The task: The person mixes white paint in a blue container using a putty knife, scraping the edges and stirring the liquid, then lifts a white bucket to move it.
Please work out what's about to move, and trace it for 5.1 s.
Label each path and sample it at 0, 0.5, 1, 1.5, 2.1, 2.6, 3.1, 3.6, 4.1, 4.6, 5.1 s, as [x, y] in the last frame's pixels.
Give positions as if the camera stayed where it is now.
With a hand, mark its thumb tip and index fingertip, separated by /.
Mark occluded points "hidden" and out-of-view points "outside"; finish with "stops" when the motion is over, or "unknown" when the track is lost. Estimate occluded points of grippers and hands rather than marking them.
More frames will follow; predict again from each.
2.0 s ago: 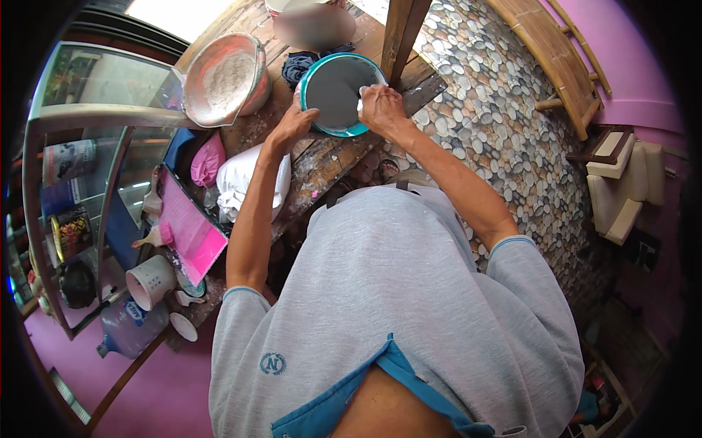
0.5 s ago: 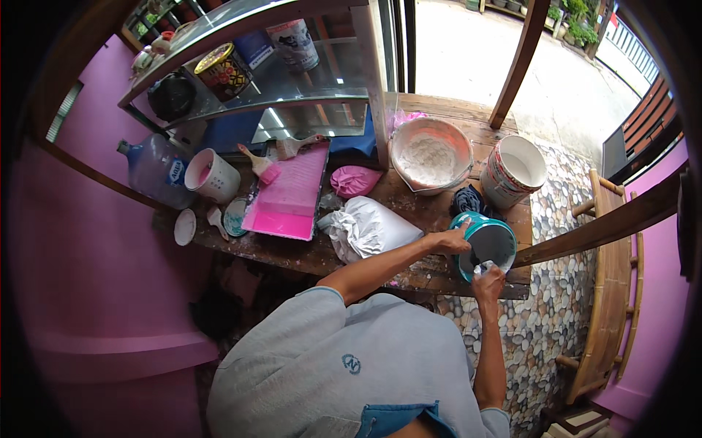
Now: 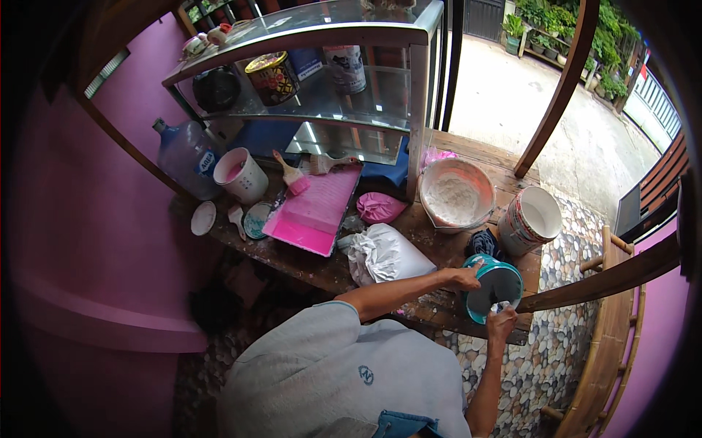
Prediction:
putty knife: [496, 303] [483, 302] [483, 302] [494, 299] [482, 295] [493, 290] [486, 283] [486, 295] [477, 299] [492, 301] [477, 297]
left hand: [479, 286]/[478, 260] [471, 288]/[474, 261] [468, 282]/[476, 266] [468, 284]/[480, 262] [475, 285]/[479, 277] [472, 282]/[479, 277] [475, 281]/[480, 278] [472, 286]/[483, 267] [469, 279]/[469, 286] [474, 285]/[478, 274] [470, 285]/[476, 270]
right hand: [495, 310]/[499, 309] [486, 307]/[488, 305] [486, 306]/[487, 305] [494, 304]/[496, 303] [484, 296]/[487, 297] [492, 295]/[491, 294] [485, 289]/[487, 291] [486, 300]/[488, 295] [478, 303]/[482, 303] [492, 307]/[494, 305] [479, 300]/[477, 304]

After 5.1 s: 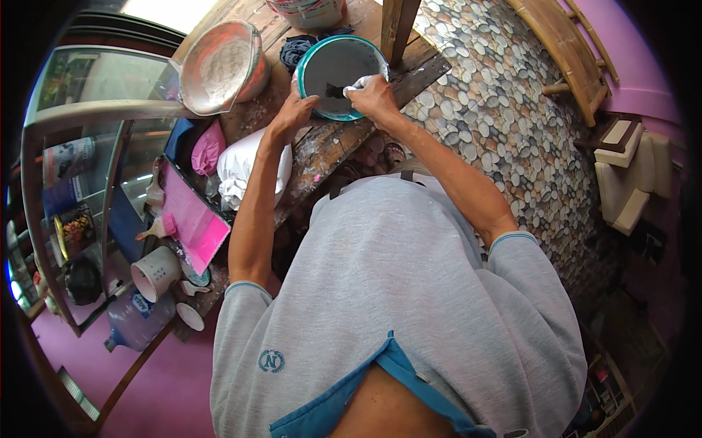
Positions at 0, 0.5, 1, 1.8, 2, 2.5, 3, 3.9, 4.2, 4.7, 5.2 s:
teal paint container: [340, 78] [343, 80] [341, 80] [343, 79] [343, 80] [340, 77] [318, 82] [322, 87] [323, 87] [322, 92] [330, 97]
putty knife: [343, 92] [353, 84] [340, 72] [354, 99] [338, 89] [341, 73] [341, 65] [340, 79] [338, 81] [343, 77] [347, 112]
left hand: [319, 96]/[312, 77] [323, 98]/[310, 73] [320, 99]/[308, 71] [320, 95]/[318, 79] [318, 97]/[320, 82] [315, 96]/[317, 79] [316, 119]/[312, 105] [278, 91]/[293, 99] [295, 96]/[306, 98] [310, 121]/[305, 106] [322, 130]/[296, 111]
right hand: [347, 91]/[354, 95] [360, 83]/[362, 80] [348, 80]/[348, 77] [358, 100]/[364, 97] [344, 89]/[348, 91] [346, 79]/[349, 78] [347, 73]/[346, 69] [343, 75]/[350, 69] [334, 69]/[357, 70] [348, 79]/[352, 70] [349, 112]/[357, 108]

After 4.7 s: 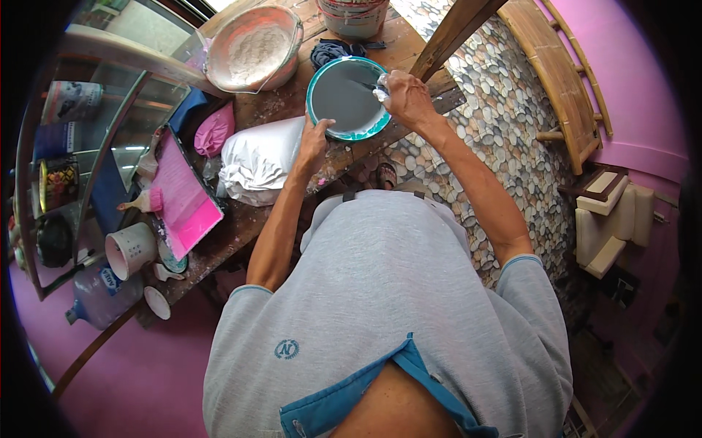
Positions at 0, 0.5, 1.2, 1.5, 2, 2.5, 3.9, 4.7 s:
teal paint container: [349, 99] [355, 106] [354, 105] [357, 106] [358, 104] [364, 102] stops
putty knife: [375, 89] [369, 123] [364, 116] [376, 110] [377, 101] [379, 108] [376, 113] [377, 104]
left hand: [332, 123]/[327, 109] [341, 135]/[318, 111] [337, 138]/[320, 115] [343, 137]/[324, 113] [350, 136]/[332, 111] [350, 134]/[328, 105] [355, 128]/[322, 103] [349, 129]/[333, 105]
right hand: [380, 92]/[384, 85] [372, 124]/[379, 122] [369, 114]/[373, 114] [380, 111]/[383, 109] [380, 104]/[385, 102] [384, 108]/[387, 106] [379, 109]/[384, 107] [381, 101]/[386, 100]

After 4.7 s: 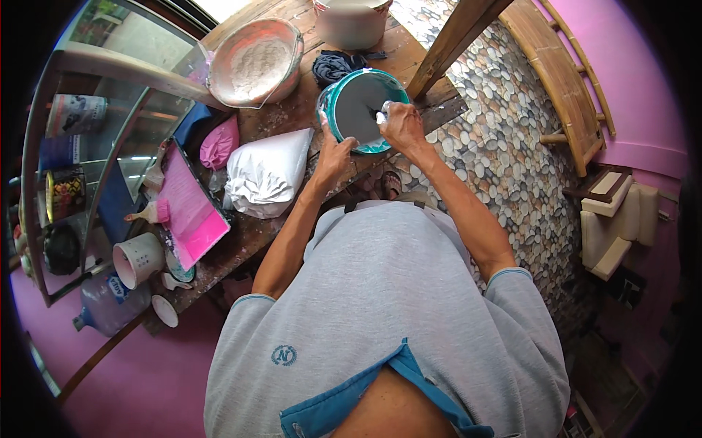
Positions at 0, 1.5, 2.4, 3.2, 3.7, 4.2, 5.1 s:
putty knife: [378, 116] [354, 103] [367, 128] [368, 120] [378, 112] [367, 126] [379, 114]
right hand: [382, 113]/[387, 112] [357, 102]/[356, 99] [373, 128]/[374, 124] [375, 121]/[377, 118] [383, 115]/[386, 110] [373, 124]/[376, 121] [384, 116]/[386, 112]

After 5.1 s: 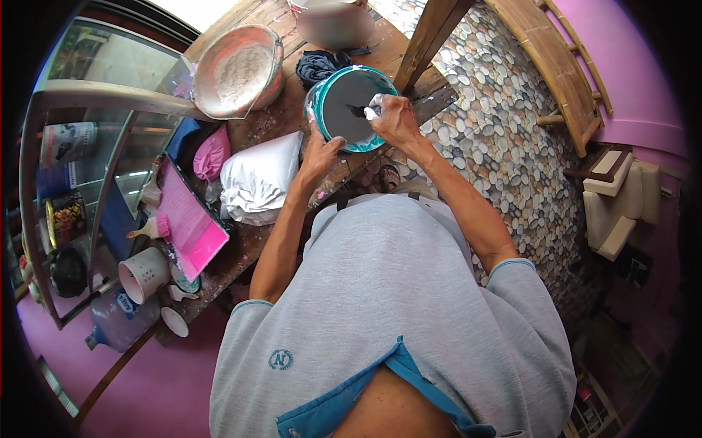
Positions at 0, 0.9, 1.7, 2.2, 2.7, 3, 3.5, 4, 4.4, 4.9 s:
putty knife: [365, 112] [366, 115] [353, 123] [356, 108] [350, 121] [357, 110] [368, 97] [345, 121] [343, 102] [361, 105]
right hand: [371, 113]/[373, 109] [366, 113]/[370, 110] [354, 126]/[355, 121] [359, 113]/[361, 112] [355, 126]/[355, 123] [360, 114]/[358, 110] [369, 104]/[370, 97] [348, 118]/[353, 120] [344, 101]/[348, 98] [364, 105]/[365, 100]

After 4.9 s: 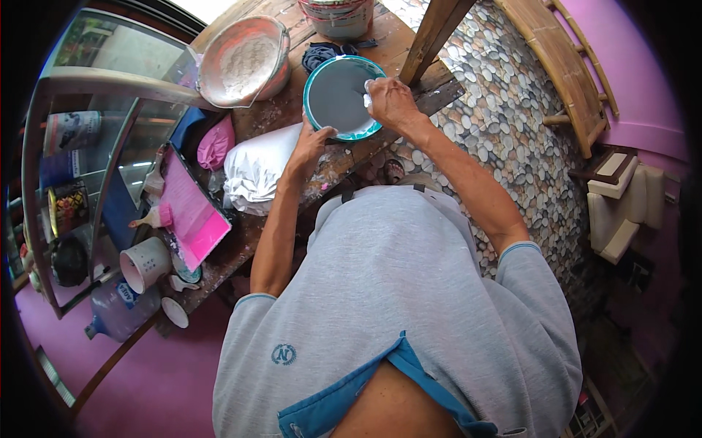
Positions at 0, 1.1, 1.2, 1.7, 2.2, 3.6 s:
putty knife: [366, 96] [368, 94] [369, 93] [378, 93] [380, 98] [387, 98]
left hand: [333, 129]/[322, 108] [321, 111]/[318, 104] stops
right hand: [369, 96]/[370, 91] [397, 110]/[397, 103] [399, 112]/[399, 105] [406, 129]/[403, 110] [409, 129]/[399, 106] [424, 131]/[417, 111]

